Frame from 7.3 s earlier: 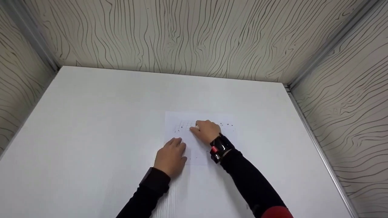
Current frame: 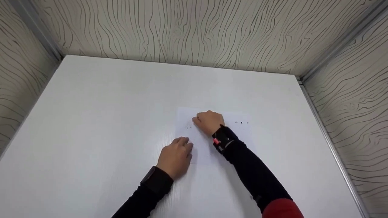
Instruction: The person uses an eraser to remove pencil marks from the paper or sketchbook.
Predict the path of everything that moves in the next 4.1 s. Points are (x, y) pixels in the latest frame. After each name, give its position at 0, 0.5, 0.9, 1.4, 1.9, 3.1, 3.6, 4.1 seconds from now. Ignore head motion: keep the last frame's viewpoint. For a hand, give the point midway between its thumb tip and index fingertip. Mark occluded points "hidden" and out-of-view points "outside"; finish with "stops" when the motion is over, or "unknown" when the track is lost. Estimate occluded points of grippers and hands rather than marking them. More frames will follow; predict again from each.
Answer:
left hand: (196, 154) (196, 155) (196, 156) (196, 156) (199, 158) stops

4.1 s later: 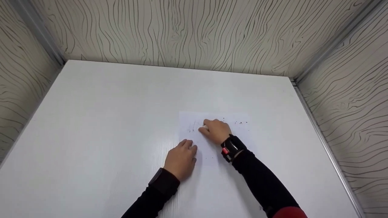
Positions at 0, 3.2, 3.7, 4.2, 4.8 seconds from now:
small white eraser: hidden (199, 119) (199, 122) (205, 120) (211, 118)

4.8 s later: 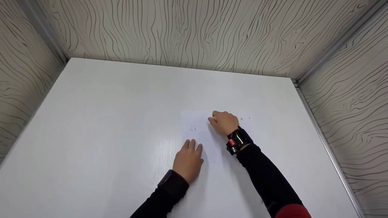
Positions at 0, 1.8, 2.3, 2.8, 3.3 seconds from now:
small white eraser: (213, 117) (192, 128) stops
right hand: (217, 126) (197, 133) (196, 132) unknown

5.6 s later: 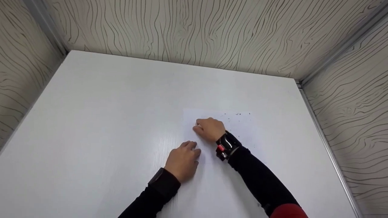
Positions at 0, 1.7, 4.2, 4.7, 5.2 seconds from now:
small white eraser: (198, 125) (190, 139) (215, 128) (223, 130) (231, 130)
right hand: (204, 133) (198, 146) (219, 138) (228, 139) (235, 138)

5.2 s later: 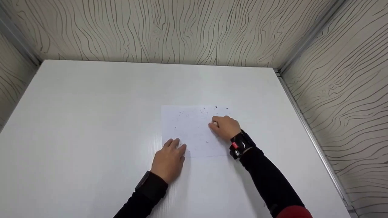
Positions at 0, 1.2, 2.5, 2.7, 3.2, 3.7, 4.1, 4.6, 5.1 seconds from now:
small white eraser: (215, 124) (219, 131) (248, 127) (250, 126) (250, 126) (250, 126) (250, 126) (250, 126) hidden
left hand: (189, 157) (184, 155) (182, 156) (178, 155) (158, 137) (158, 135) (158, 134) (160, 132) (165, 135)
right hand: (220, 131) (222, 139) (257, 137) (259, 132) (234, 133) (229, 133) (229, 134) (229, 134) (233, 132)

